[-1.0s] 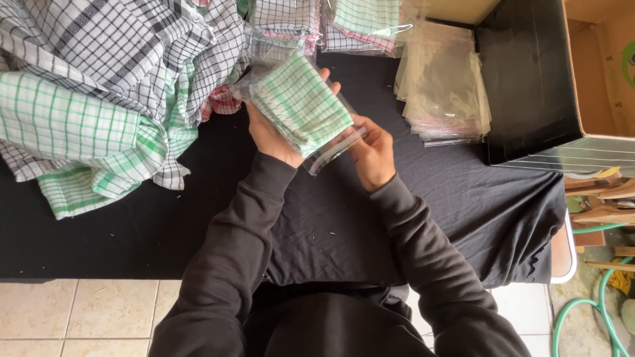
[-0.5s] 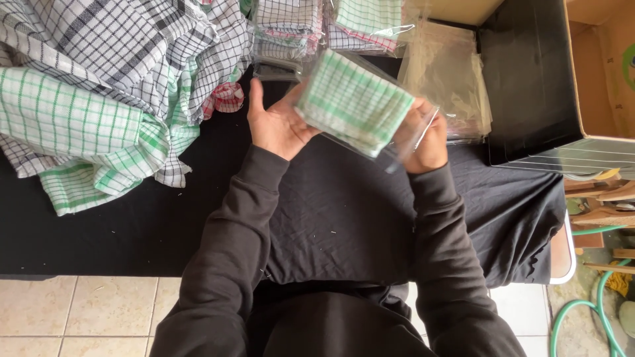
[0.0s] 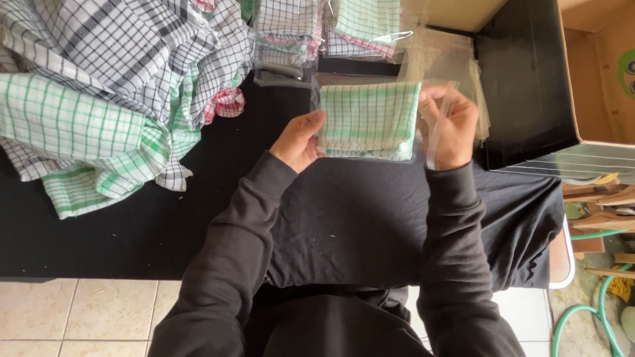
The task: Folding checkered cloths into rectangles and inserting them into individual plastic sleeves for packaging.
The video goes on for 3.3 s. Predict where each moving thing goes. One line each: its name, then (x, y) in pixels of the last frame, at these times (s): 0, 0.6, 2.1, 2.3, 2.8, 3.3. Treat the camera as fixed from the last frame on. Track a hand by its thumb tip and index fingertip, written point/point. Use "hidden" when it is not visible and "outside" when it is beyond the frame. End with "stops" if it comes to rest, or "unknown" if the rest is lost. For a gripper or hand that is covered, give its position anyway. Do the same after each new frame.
green checkered cloth in clear plastic sleeve: (371, 121) (372, 97) (335, 123) (334, 125) (337, 133) (338, 133)
left hand: (321, 121)/(323, 129) (334, 133)/(319, 153) (305, 102)/(313, 97) (299, 97)/(309, 93) (314, 91)/(323, 94) (321, 106)/(321, 96)
right hand: (416, 89)/(418, 96) (416, 30)/(417, 43) (360, 123)/(363, 124) (365, 120)/(364, 130) (364, 105)/(364, 110) (353, 127)/(364, 136)

